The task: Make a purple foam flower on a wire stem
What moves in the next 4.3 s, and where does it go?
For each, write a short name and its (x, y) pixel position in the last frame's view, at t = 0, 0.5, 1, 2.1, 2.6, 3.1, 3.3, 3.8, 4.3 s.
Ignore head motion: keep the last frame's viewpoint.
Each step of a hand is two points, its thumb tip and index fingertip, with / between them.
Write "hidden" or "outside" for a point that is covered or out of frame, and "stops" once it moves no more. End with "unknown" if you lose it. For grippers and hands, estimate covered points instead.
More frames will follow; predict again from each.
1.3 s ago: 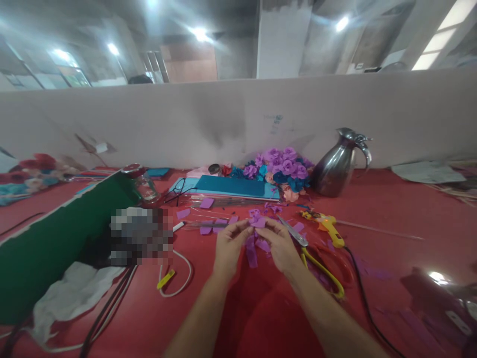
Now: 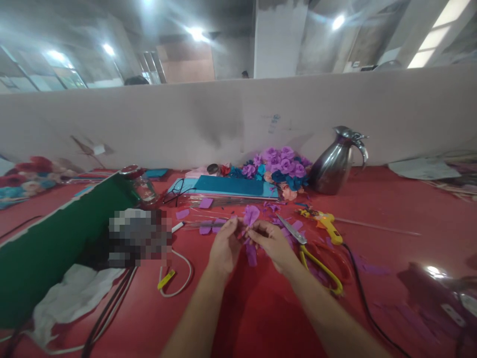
purple foam flower on wire stem: (250, 216) (250, 217) (248, 217) (256, 225) (253, 226) (262, 230) (261, 231) (256, 222) (253, 219)
left hand: (242, 222)/(241, 223) (246, 226)/(243, 224) (246, 225)/(241, 223) (255, 230)/(257, 233) (252, 230)/(251, 230) (257, 233)/(257, 237) (257, 233)/(258, 235) (252, 229)/(252, 231) (253, 228)/(251, 230)
right hand: (247, 230)/(248, 233) (247, 232)/(253, 234) (250, 231)/(249, 232) (262, 218)/(261, 227) (260, 230)/(255, 225) (263, 220)/(258, 228) (264, 219)/(259, 224) (257, 231)/(254, 231) (251, 232)/(249, 229)

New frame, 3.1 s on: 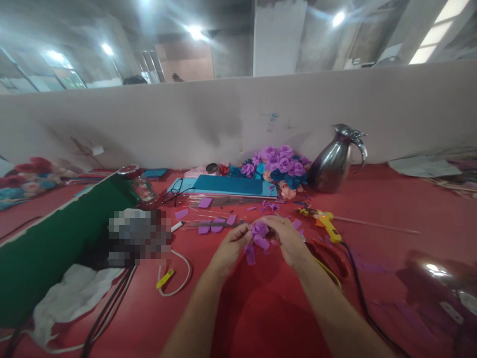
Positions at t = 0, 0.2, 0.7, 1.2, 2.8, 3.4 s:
purple foam flower on wire stem: (259, 230) (259, 230) (253, 221) (251, 219) (248, 213) (242, 213)
yellow hot glue gun: (325, 221) (325, 221) (325, 221) (325, 221) (324, 218) (285, 210)
left hand: (254, 232)/(255, 236) (255, 233)/(256, 235) (250, 228)/(250, 230) (251, 228)/(249, 229) (247, 225)/(244, 223) (243, 224)/(240, 225)
right hand: (261, 220)/(256, 228) (261, 219)/(257, 224) (255, 230)/(251, 230) (249, 231)/(246, 229) (329, 229)/(329, 233) (281, 214)/(280, 216)

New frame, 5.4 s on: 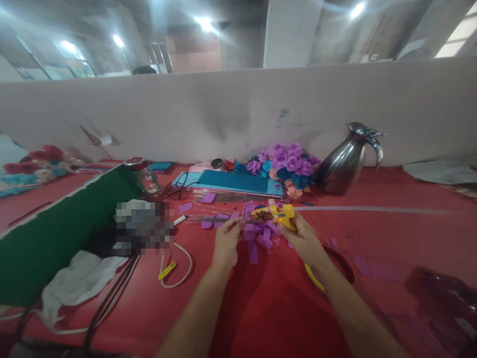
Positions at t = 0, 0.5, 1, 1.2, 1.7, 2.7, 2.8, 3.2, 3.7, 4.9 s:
purple foam flower on wire stem: (248, 212) (247, 211) (255, 212) (260, 213) (266, 216) (268, 216) (270, 216) (270, 218) (270, 220) (267, 222)
yellow hot glue gun: (283, 215) (300, 209) (332, 219) (334, 223) stops
left hand: (249, 222)/(246, 221) (247, 221)/(244, 222) (254, 224)/(249, 224) (259, 226)/(253, 227) (264, 228)/(261, 227) (267, 228)/(265, 228) (268, 229)/(265, 230) (269, 231)/(269, 233) (266, 226)/(263, 232) (262, 229)/(264, 228)
right hand: (277, 223)/(276, 212) (294, 216)/(293, 216) (331, 221)/(333, 226) (289, 218)/(284, 217) (264, 226)/(262, 226) (267, 226)/(268, 225) (267, 226)/(267, 227) (270, 223)/(269, 221) (269, 224)/(271, 225) (270, 226)/(269, 225)

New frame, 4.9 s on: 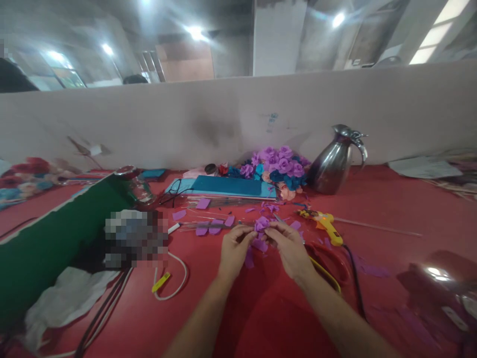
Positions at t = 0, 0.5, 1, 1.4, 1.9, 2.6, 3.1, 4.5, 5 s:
purple foam flower on wire stem: (261, 226) (262, 227) (261, 232) (264, 234) (267, 241) (271, 252) (271, 252) (255, 228) (249, 222)
left hand: (256, 233)/(258, 232) (255, 234)/(256, 234) (257, 234)/(259, 237) (260, 237)/(262, 241) (263, 243)/(266, 246) (267, 250)/(268, 258) (267, 251)/(263, 262) (251, 235)/(249, 231) (246, 231)/(243, 226)
right hand: (264, 230)/(262, 229) (263, 233)/(264, 232) (268, 227)/(266, 232) (267, 226)/(267, 234) (278, 221)/(266, 228) (275, 236)/(270, 242) (269, 238)/(265, 240) (327, 272)/(316, 256) (308, 281)/(306, 246)

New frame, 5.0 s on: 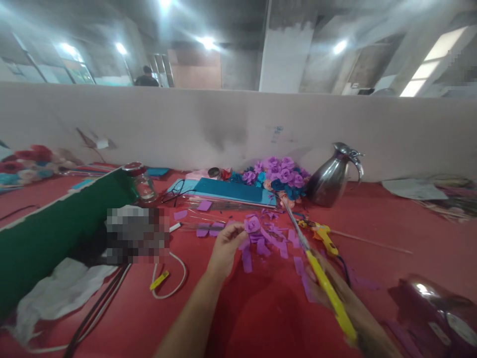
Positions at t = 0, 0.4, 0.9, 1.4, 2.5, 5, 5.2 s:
purple foam flower on wire stem: (253, 226) (256, 232) (258, 233) (257, 233) (249, 224) (255, 236) (254, 234)
large yellow-handled scissors: (313, 262) (307, 270) (298, 281) (299, 283) (277, 279) (311, 283) (313, 278)
left hand: (249, 234)/(246, 229) (252, 236)/(251, 231) (251, 236)/(251, 233) (252, 235)/(252, 233) (249, 236)/(243, 231) (257, 239)/(256, 242) (255, 237)/(255, 236)

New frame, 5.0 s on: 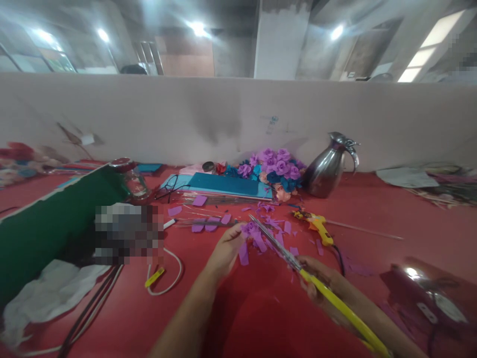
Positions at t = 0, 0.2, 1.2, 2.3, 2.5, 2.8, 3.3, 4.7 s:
purple foam flower on wire stem: (250, 230) (248, 228) (259, 225) (263, 223) (260, 225) (256, 228) stops
large yellow-handled scissors: (306, 274) (308, 269) (305, 260) stops
left hand: (252, 233)/(250, 235) (249, 231)/(249, 230) (255, 231)/(254, 228) (254, 226)/(254, 231) (253, 226)/(253, 234) (251, 228)/(253, 234) (252, 229)/(253, 235) (251, 224)/(251, 226)
right hand: (299, 285)/(289, 266) (298, 273)/(295, 260) (252, 233)/(250, 228) (261, 232)/(259, 230) (262, 233)/(259, 232) (261, 234)/(258, 234) stops

